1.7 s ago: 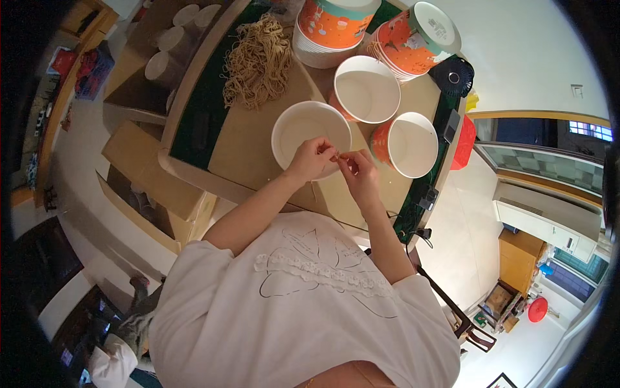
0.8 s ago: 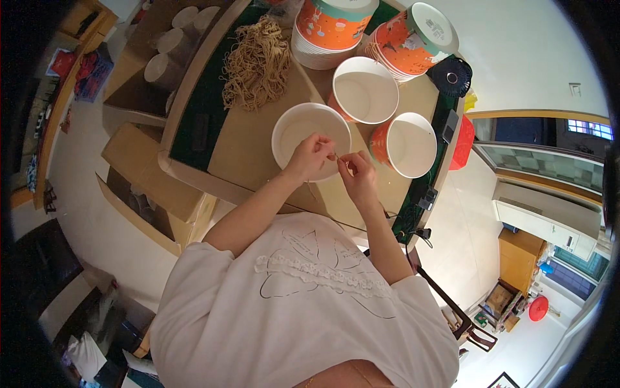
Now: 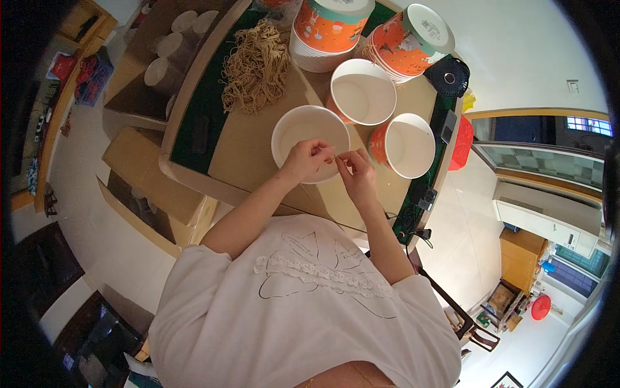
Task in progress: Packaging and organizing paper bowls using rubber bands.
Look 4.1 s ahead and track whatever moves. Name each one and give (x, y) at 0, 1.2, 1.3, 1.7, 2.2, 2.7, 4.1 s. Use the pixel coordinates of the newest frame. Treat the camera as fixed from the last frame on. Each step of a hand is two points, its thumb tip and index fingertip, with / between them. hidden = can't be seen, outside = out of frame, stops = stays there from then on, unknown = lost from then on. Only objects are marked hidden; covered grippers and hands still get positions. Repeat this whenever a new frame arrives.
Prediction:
orange paper bucket: (308, 136) (310, 138) (309, 140) (311, 142) (310, 141) (312, 148) (324, 164)
piece of tan twine: (333, 158) (338, 164) (336, 166) (343, 171) (336, 169) (337, 173) hidden
left hand: (329, 152)/(329, 154) (332, 167)/(329, 166) (332, 168)/(330, 170) (343, 186)/(340, 188) (328, 172)/(328, 172) (298, 165)/(298, 166) (294, 171)/(290, 169)
right hand: (338, 162)/(341, 159) (342, 168)/(342, 161) (341, 169)/(342, 159) (341, 168)/(343, 165) (339, 177)/(339, 163) (347, 172)/(345, 170) unknown

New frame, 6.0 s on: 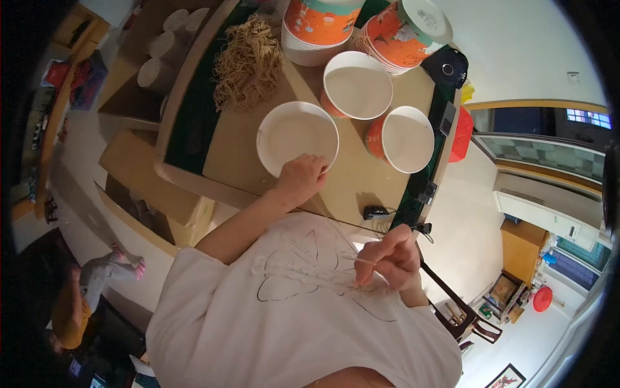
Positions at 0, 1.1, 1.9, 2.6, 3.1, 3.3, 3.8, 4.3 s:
piece of tan twine: (345, 248) (336, 175) (335, 176) (332, 146) (334, 161) (330, 165) (336, 186) (336, 169)
left hand: (321, 175)/(320, 172) (327, 154)/(328, 149) (329, 156)/(329, 153) (324, 152)/(323, 147) (327, 158)/(326, 149) (317, 162)/(318, 155) (307, 194)/(309, 189) (324, 165)/(325, 159)
right hand: (372, 261)/(382, 244) (348, 162)/(349, 162) (338, 159)/(339, 158) (339, 148)/(338, 144) (337, 159)/(338, 153) (359, 156)/(359, 156) (367, 157)/(362, 158) (345, 171)/(347, 172)

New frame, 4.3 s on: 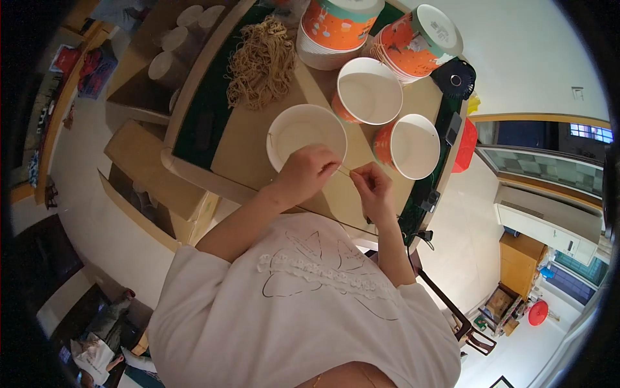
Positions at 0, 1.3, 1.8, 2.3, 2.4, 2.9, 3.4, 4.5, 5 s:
piece of tan twine: (344, 171) (342, 169) (344, 169) (342, 169) (340, 168) (334, 146) (333, 147) (339, 160) (340, 155)
left hand: (332, 166)/(334, 160) (336, 158)/(334, 156) (334, 158)/(335, 152) (337, 156)/(334, 154) (335, 153)/(332, 151) (333, 152)/(331, 145) (333, 151)/(328, 154) (336, 159)/(324, 154) (338, 162)/(330, 152)
right hand: (353, 174)/(354, 175) (355, 161)/(355, 160) (348, 159)/(348, 159) (346, 160)/(344, 158) (349, 160)/(348, 156) (339, 152)/(340, 147) (336, 154)/(337, 145) (344, 155)/(345, 153) (343, 150)/(345, 151)

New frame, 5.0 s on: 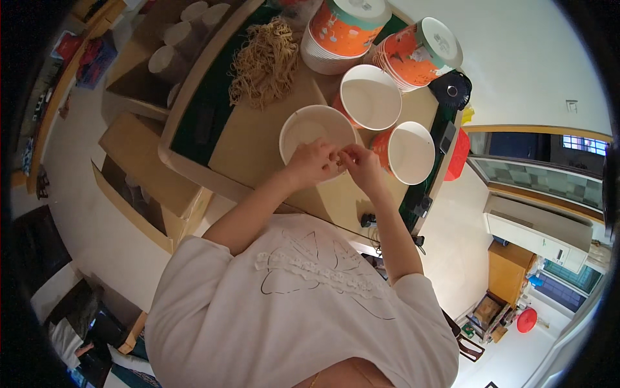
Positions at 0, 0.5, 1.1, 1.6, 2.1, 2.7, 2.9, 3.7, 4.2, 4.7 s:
left hand: (337, 165)/(329, 155) (344, 170)/(337, 164) (342, 165)/(333, 160) (338, 156)/(337, 163) (337, 161)/(337, 162) (336, 161)/(336, 162) (338, 166)/(337, 165) (336, 155)/(335, 157) (335, 152)/(333, 154) (337, 153)/(338, 152)
right hand: (343, 154)/(343, 155) (345, 154)/(345, 152) (342, 159)/(342, 158) (343, 165)/(344, 159) stops

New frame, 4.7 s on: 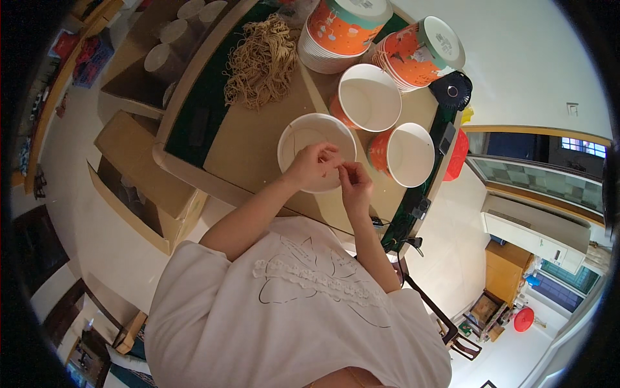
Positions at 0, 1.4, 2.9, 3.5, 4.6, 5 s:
orange paper bucket: (315, 141) (319, 143) (315, 171) (310, 196) (465, 40) (426, 52)
piece of tan twine: (337, 166) (336, 167) (346, 188) (346, 205) hidden hidden
left hand: (335, 155)/(335, 153) (332, 162)/(328, 162) (307, 165)/(308, 151) (290, 159)/(290, 167) (445, 46)/(468, 22) (367, 113)/(385, 95)
right hand: (342, 168)/(341, 167) (343, 174)/(345, 172) (351, 176)/(350, 170) (347, 171)/(345, 173) (473, 59)/(482, 48) (473, 75)/(475, 67)

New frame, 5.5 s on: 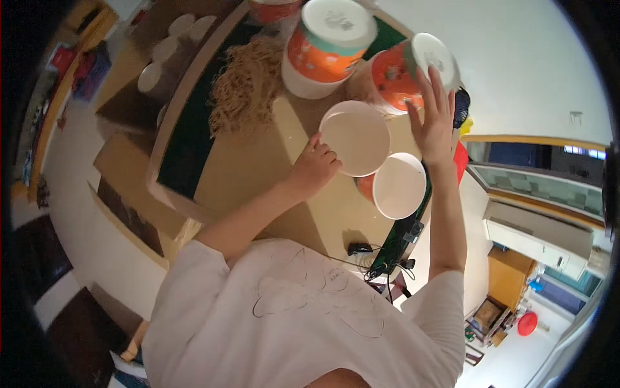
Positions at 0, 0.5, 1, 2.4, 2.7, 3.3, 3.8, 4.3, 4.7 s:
orange paper bucket: (355, 139) (327, 182) (327, 182) (326, 181) (310, 193) (310, 202) (312, 190) (325, 185) (331, 178)
piece of tan twine: hidden hidden hidden (333, 232) (327, 235) (328, 238) (308, 229) (324, 228) (328, 227)
left hand: (330, 172)/(333, 167) (256, 151)/(255, 148) (253, 113)/(250, 115) (325, 219)/(326, 214) (312, 193)/(313, 189) (303, 191)/(310, 183) (305, 195)/(310, 185) (310, 195)/(317, 178) (309, 189)/(314, 168)
right hand: (408, 104)/(416, 75) (321, 213)/(319, 202) (329, 246)/(324, 240) (360, 225)/(351, 229) (338, 204)/(330, 207) (356, 200)/(347, 198) (345, 205)/(337, 201) (365, 210)/(362, 196) (359, 217)/(353, 206)

